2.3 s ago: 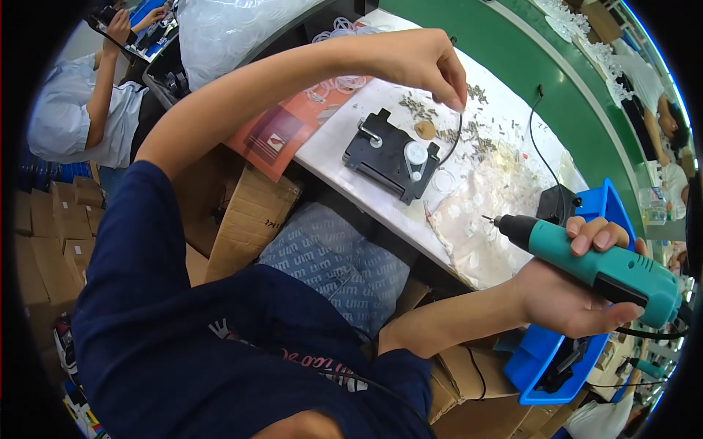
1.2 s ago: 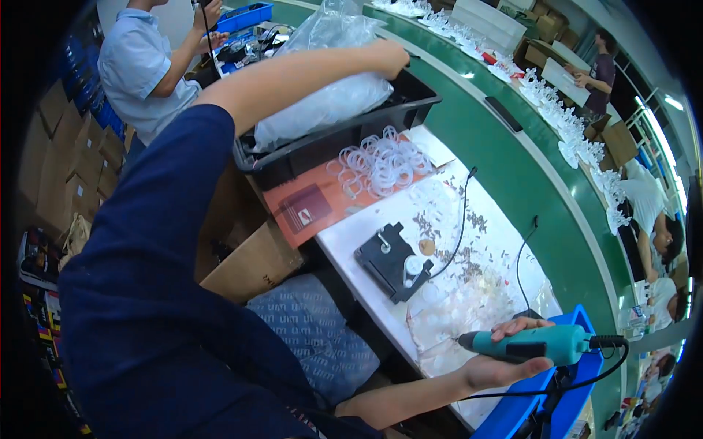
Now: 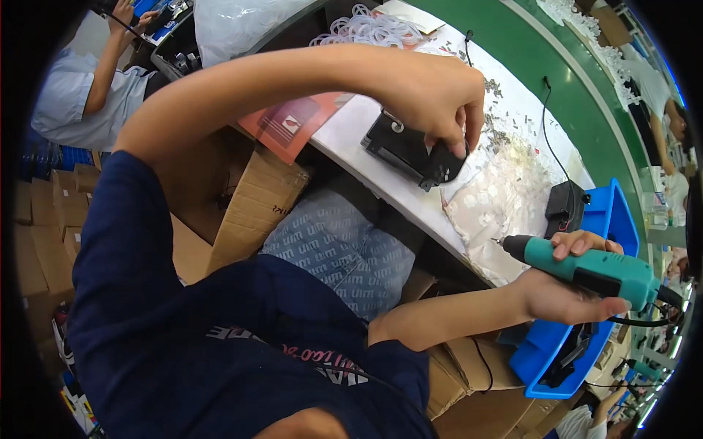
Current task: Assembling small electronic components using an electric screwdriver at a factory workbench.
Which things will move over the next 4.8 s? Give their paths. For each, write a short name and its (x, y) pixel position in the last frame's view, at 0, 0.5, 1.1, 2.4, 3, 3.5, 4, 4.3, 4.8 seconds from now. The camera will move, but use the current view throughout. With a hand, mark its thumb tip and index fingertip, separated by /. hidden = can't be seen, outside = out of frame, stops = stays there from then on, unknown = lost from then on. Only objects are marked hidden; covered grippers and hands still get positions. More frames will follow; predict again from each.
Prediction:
teal electric screwdriver: (588, 271) (584, 269) (585, 274) (600, 217) (580, 156) (619, 223) (620, 227) (619, 223) (606, 218)
black perforated oval cover: (444, 162) (431, 156) (439, 154) (447, 161) (448, 148) hidden hidden hidden (441, 155)
left hand: (460, 151)/(465, 144) (441, 144)/(441, 130) (427, 171)/(448, 135) (434, 176)/(448, 140) (453, 161)/(469, 122) (470, 164)/(475, 151) (468, 164)/(471, 151) (466, 167)/(469, 155) (439, 170)/(467, 148)
right hand: (625, 320)/(608, 234) (614, 316)/(597, 231) (607, 335)/(596, 232) (646, 228)/(626, 182) (620, 143)/(602, 118) unknown

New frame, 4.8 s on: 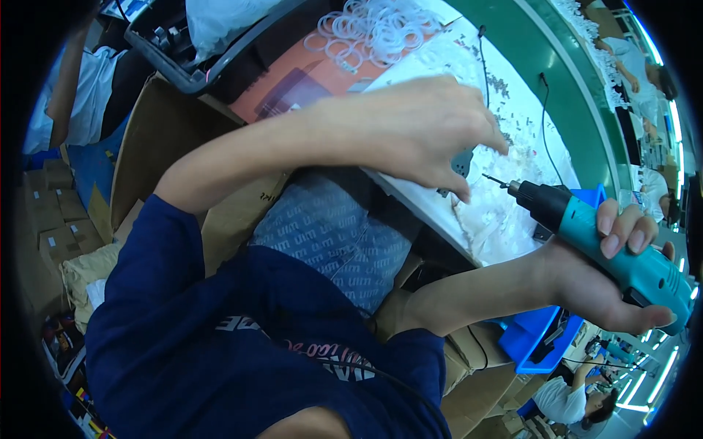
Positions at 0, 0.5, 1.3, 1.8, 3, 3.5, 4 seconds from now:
teal electric screwdriver: (604, 247) (568, 191) (572, 181) (603, 192) (607, 191) (606, 195) (596, 174)
black gearbox with crank and cable: (448, 187) (441, 182) (443, 181) (429, 154) stops
black perforated oval cover: (461, 162) (451, 168) (445, 166) (462, 157) stops
left hand: (458, 177)/(487, 159) (424, 167)/(460, 154) (422, 168)/(459, 155) (458, 157)/(478, 127) (514, 120)/(529, 103) (519, 126)/(533, 110) (420, 181)/(467, 160)
right hand: (656, 333)/(661, 237) (652, 238)/(621, 156) (640, 246)/(608, 127) (646, 213)/(611, 168) (650, 234)/(633, 182) (644, 257)/(637, 193) (646, 226)/(633, 146)

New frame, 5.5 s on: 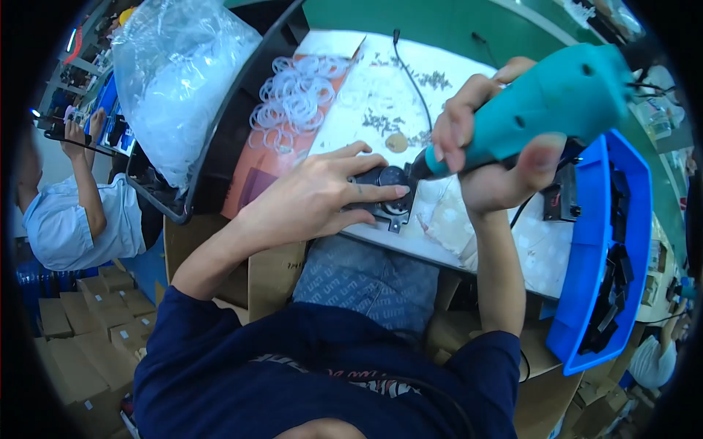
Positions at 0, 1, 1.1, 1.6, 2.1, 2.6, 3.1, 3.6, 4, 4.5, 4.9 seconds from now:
teal electric screwdriver: (533, 110) outside (524, 435) (574, 368) (564, 340) (623, 231) (572, 92) (582, 95) (571, 108) (544, 95) (555, 102)
black gearbox with crank and cable: hidden (650, 206) (650, 206) (558, 73) (391, 192) (375, 206) stops
clear plastic bag of white rings: (181, 88) (181, 88) (181, 88) (181, 88) (181, 88) (181, 88) (181, 88) (166, 120) (144, 133) (156, 140) (156, 140)
left hand: (366, 221)/(404, 197) (544, 386)/(547, 381) (619, 302)/(611, 303) (579, 68)/(566, 25) (379, 216)/(366, 129) (367, 160)/(375, 115) outside (201, 34)/(191, 34) (190, 11)/(176, 27) (239, 29)/(232, 27) (273, 36)/(269, 34)
right hand: (542, 120)/(493, 75) outside outside (584, 416)/(613, 361) (590, 388)/(608, 328) (683, 294)/(661, 194) (598, 66)/(579, 43) (579, 74)/(567, 60) (559, 83)/(565, 62) (518, 86)/(537, 57) (530, 81)/(540, 62)

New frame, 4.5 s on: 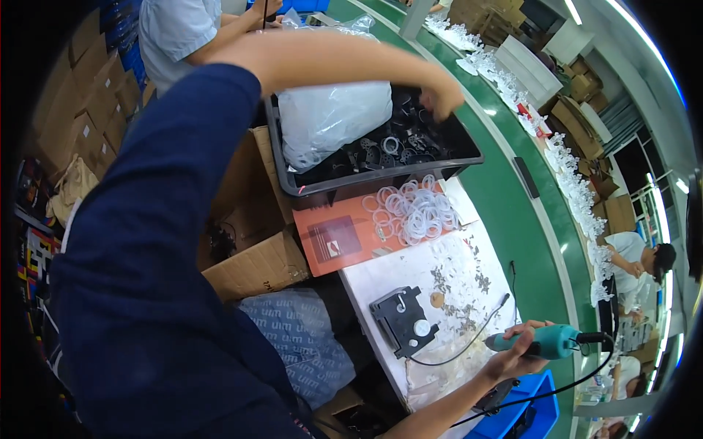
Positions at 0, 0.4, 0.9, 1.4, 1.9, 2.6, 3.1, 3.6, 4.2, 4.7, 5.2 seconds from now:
teal electric screwdriver: (536, 342) (538, 348) (546, 345) (546, 344) (542, 338) (547, 341) (534, 344) (526, 354) stops
black perforated oval cover: hidden hidden (462, 276) (414, 342) (412, 341) (418, 332) stops
left hand: (432, 120)/(429, 110) (441, 153)/(440, 148) (446, 271)/(470, 262) (411, 323)/(426, 341) (419, 340)/(430, 334) (450, 311)/(458, 305) (466, 302)/(469, 299) (460, 317)/(482, 314) (459, 319)/(484, 316) stops
right hand: (531, 331)/(549, 323) (538, 333)/(548, 326) (543, 327)/(558, 323) (544, 328)/(558, 323) (538, 320)/(551, 320) (560, 331)/(568, 318) (556, 345)/(558, 319) (558, 391)/(557, 347) (556, 375)/(556, 338) (558, 385)/(561, 338) (560, 364)/(555, 333)

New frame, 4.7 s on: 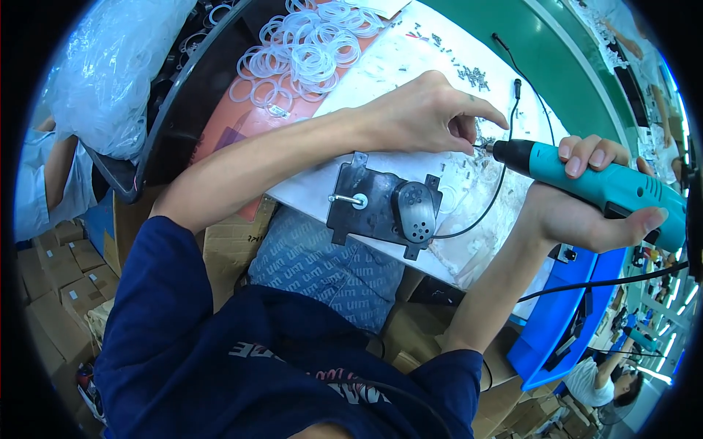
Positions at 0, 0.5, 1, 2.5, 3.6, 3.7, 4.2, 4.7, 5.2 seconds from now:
teal electric screwdriver: (599, 184) (593, 180) (603, 179) (595, 213) (607, 194) (604, 187) (584, 379) (569, 387) (579, 354)
black gearbox with crank and cable: (383, 206) (383, 206) (383, 206) (376, 193) (381, 194) (383, 193) (373, 242) stops
left hand: (470, 145)/(502, 127) (467, 150)/(506, 134) (466, 99)/(494, 87) (378, 223)/(419, 238) (380, 223)/(420, 234) (382, 226)/(419, 237) (398, 261)/(399, 206) (377, 270)/(347, 165) (392, 268)/(440, 217)
right hand: (655, 248)/(640, 154) (656, 215)/(627, 141) (668, 202)/(631, 134) (667, 292)/(649, 150) (642, 251)/(592, 124) (645, 240)/(596, 123) unknown

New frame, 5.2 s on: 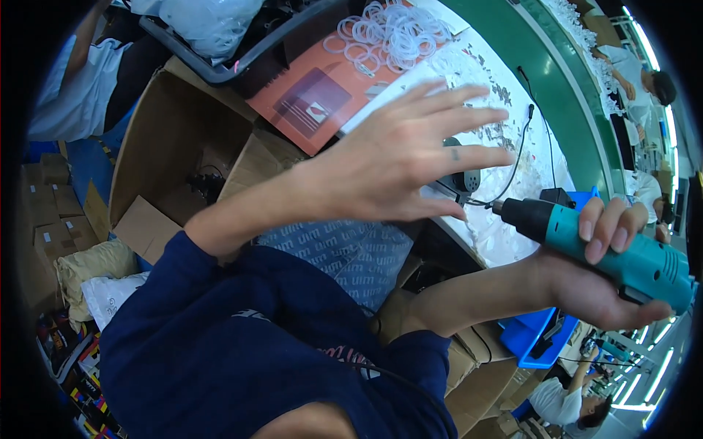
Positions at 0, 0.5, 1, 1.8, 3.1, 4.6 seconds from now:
teal electric screwdriver: (599, 247) (587, 200) (580, 198) (584, 328) (550, 369) (552, 332)
black gearbox with crank and cable: (453, 181) (459, 186) (456, 188) (585, 33) hidden hidden
black gearbox with crank and cable: (556, 198) (556, 198) (556, 198) (556, 198) (575, 212) (444, 150)
black perforated oval cover: (466, 176) (469, 168) (466, 171) (595, 45) hidden hidden
left hand: (458, 200)/(512, 148) (438, 190)/(468, 168) (434, 190)/(464, 166) (569, 44)/(586, 23) (559, 214)/(584, 214) outside
right hand: (655, 329)/(657, 221) (643, 240)/(616, 162) (631, 247)/(601, 156) (584, 391)/(618, 338) (548, 432)/(589, 392) (560, 392)/(590, 325)

